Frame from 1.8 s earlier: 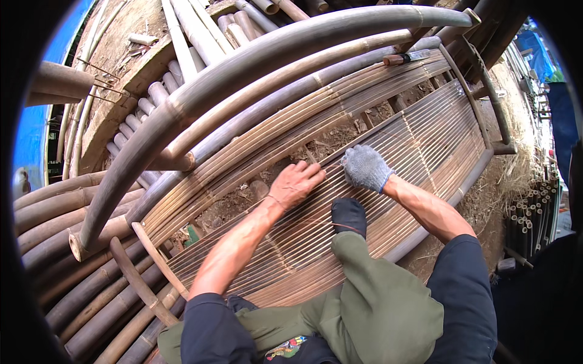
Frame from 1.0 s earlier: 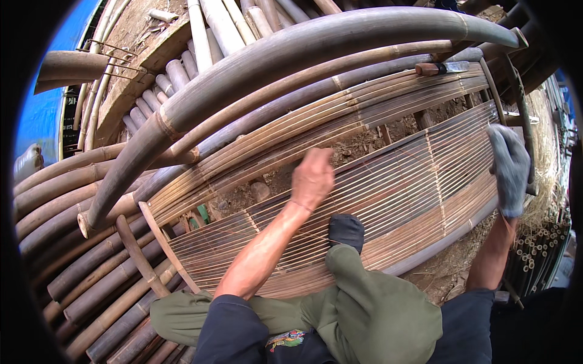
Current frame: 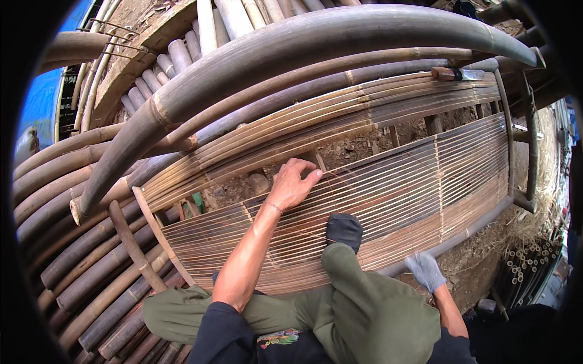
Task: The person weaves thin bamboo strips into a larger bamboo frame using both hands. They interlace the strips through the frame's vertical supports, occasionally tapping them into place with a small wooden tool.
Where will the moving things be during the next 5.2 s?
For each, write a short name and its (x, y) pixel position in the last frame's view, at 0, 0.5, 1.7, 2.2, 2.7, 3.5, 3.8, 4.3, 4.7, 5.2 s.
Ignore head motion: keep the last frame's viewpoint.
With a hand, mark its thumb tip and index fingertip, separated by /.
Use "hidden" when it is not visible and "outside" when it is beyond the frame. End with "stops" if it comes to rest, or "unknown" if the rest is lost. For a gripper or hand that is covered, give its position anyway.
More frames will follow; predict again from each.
thin brown binding cord: (351, 187) (338, 180) (348, 195) hidden hidden hidden hidden hidden hidden hidden
thin brown binding cord: hidden hidden hidden hidden (444, 193) (376, 138) (400, 139) (400, 151) (419, 176) (399, 157)
left hand: (319, 172)/(314, 168) (322, 176)/(318, 181) (315, 174)/(314, 166) (405, 153)/(405, 151) (416, 179)/(430, 165) (377, 143)/(368, 147) (380, 141)/(377, 143) (398, 145)/(393, 150) (390, 139)/(380, 136) (386, 151)/(378, 153)
right hand: (408, 263)/(414, 266) (337, 196)/(355, 183) (394, 216)/(392, 220) (452, 219)/(464, 209) (468, 221)/(465, 208) (387, 140)/(386, 138) (433, 130)/(435, 124) (416, 177)/(430, 159) (471, 230)/(465, 227) (418, 169)/(427, 160)

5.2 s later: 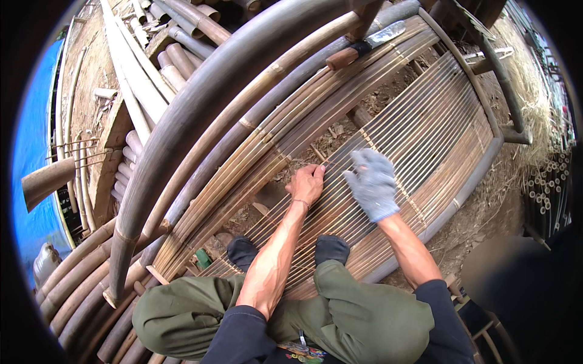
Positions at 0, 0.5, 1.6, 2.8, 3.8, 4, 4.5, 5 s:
thin brown binding cord: (337, 166) (338, 164) (354, 166) (354, 166) hidden hidden hidden hidden
thin brown binding cord: hidden hidden hidden hidden (443, 69) (413, 72) (413, 70) (460, 80)
left hand: (322, 166)/(320, 169) (320, 166)/(316, 162) (356, 35)/(361, 13) (359, 27)/outside (400, 80)/(398, 79) (395, 87)/(393, 89) (411, 80)/(406, 84) (410, 65)/(408, 74)
right hand: (356, 173)/(362, 159) (360, 160)/(359, 162) (464, 187)/(465, 187) (453, 113)/(454, 113) (473, 59)/(472, 60) (436, 57)/(437, 63) (425, 68)/(419, 62) (500, 84)/(500, 90)

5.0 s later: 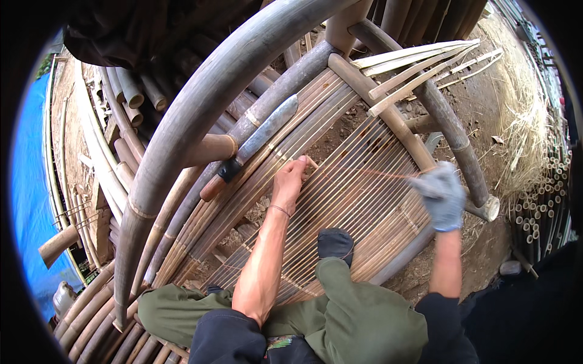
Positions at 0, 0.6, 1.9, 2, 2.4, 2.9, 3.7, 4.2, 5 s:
thin brown binding cord: (373, 172) (335, 167) (346, 175) (353, 172) hidden hidden (375, 164) (385, 156) (310, 154)
long thin bamboo slat: hidden hidden hidden hidden (209, 259) (210, 264) (237, 247) (203, 274) (236, 246)
left hand: (307, 158)/(312, 164) (318, 173)/(318, 179) (311, 179)/(307, 172) (288, 192)/(284, 181) (244, 214)/(240, 212) (258, 217)/(252, 219) (290, 198)/(287, 199) (325, 163)/(319, 154) (307, 168)/(307, 168)
right hand: (446, 168)/(442, 180) (353, 172)/(355, 153) (385, 188)/(387, 188) (388, 174)/(388, 174) (344, 121)/(337, 112) (350, 120)/(346, 115) (447, 162)/(439, 163) (469, 152)/(467, 142) (320, 158)/(316, 148)

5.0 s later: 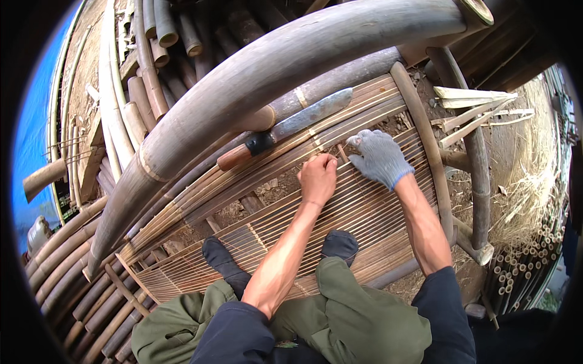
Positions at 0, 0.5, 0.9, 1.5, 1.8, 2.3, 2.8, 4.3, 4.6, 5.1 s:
thin brown binding cord: (343, 150) (404, 193) (359, 169) (369, 185) (367, 181) (357, 174) (375, 169) hidden hidden hidden
left hand: (337, 163)/(335, 163) (342, 163)/(339, 165) (342, 167)/(340, 169) (374, 160)/(370, 149) (370, 151)/(365, 149) (335, 151)/(337, 153) (340, 166)/(336, 172) (244, 244)/(243, 239) (237, 243)/(243, 238) (243, 238)/(247, 236)
right hand: (354, 158)/(352, 146) (463, 232)/(467, 226) (364, 180)/(374, 168) (368, 205)/(368, 206) (368, 205)/(369, 204) (374, 208)/(373, 208) (404, 182)/(404, 192) (328, 233)/(331, 213) (266, 251)/(275, 244) (316, 252)/(332, 238)

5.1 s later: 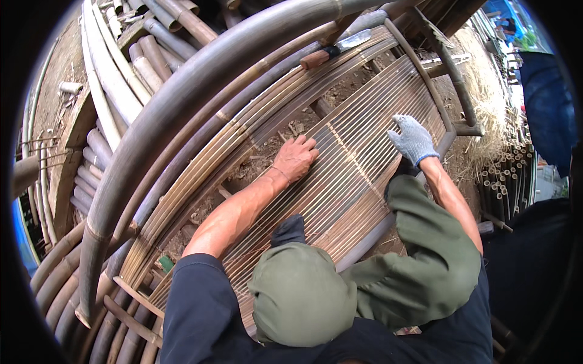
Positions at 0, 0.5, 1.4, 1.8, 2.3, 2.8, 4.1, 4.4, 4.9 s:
thin brown binding cord: hidden hidden hidden hidden hidden hidden (266, 232) (266, 232) (269, 174)
thin brown binding cord: hidden (312, 155) (281, 143) (291, 149) (331, 162) (295, 153) hidden hidden hidden
left hand: (309, 159)/(313, 155) (308, 150)/(305, 146) (280, 147)/(277, 150) (291, 154)/(289, 158) (272, 169)/(257, 166) (283, 156)/(281, 164) (249, 216)/(254, 205) (251, 214)/(252, 209) (260, 204)/(255, 190)
right hand: (391, 131)/(396, 117) (319, 162)/(324, 159) (288, 144)/(287, 144) (298, 159)/(293, 143) (406, 162)/(412, 147) (307, 162)/(314, 159) (380, 105)/(371, 117) (392, 110)/(395, 102) (276, 178)/(285, 178)

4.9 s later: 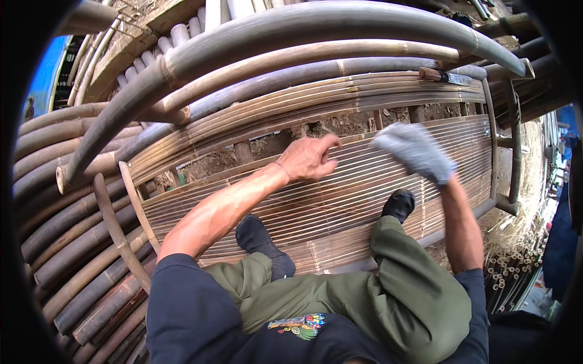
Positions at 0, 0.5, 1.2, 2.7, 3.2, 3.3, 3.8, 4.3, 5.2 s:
thin brown binding cord: (351, 142) (315, 131) (323, 167) (330, 145) (328, 168) (326, 163) hidden hidden hidden
left hand: (333, 162)/(334, 148) (294, 148)/(292, 148) (310, 163)/(300, 150) (300, 155)/(301, 155) (303, 157)/(302, 158) (301, 153)/(300, 150) (221, 207)/(222, 189) (242, 204)/(241, 202) (202, 182)/(217, 166)
right hand: (380, 138)/(380, 145) (338, 133)/(340, 135) (340, 185)/(342, 180) (353, 106)/(347, 116) (344, 178)/(352, 184) (341, 164)/(354, 181) (383, 113)/(382, 121) (442, 149)/(445, 142) (253, 163)/(268, 165)

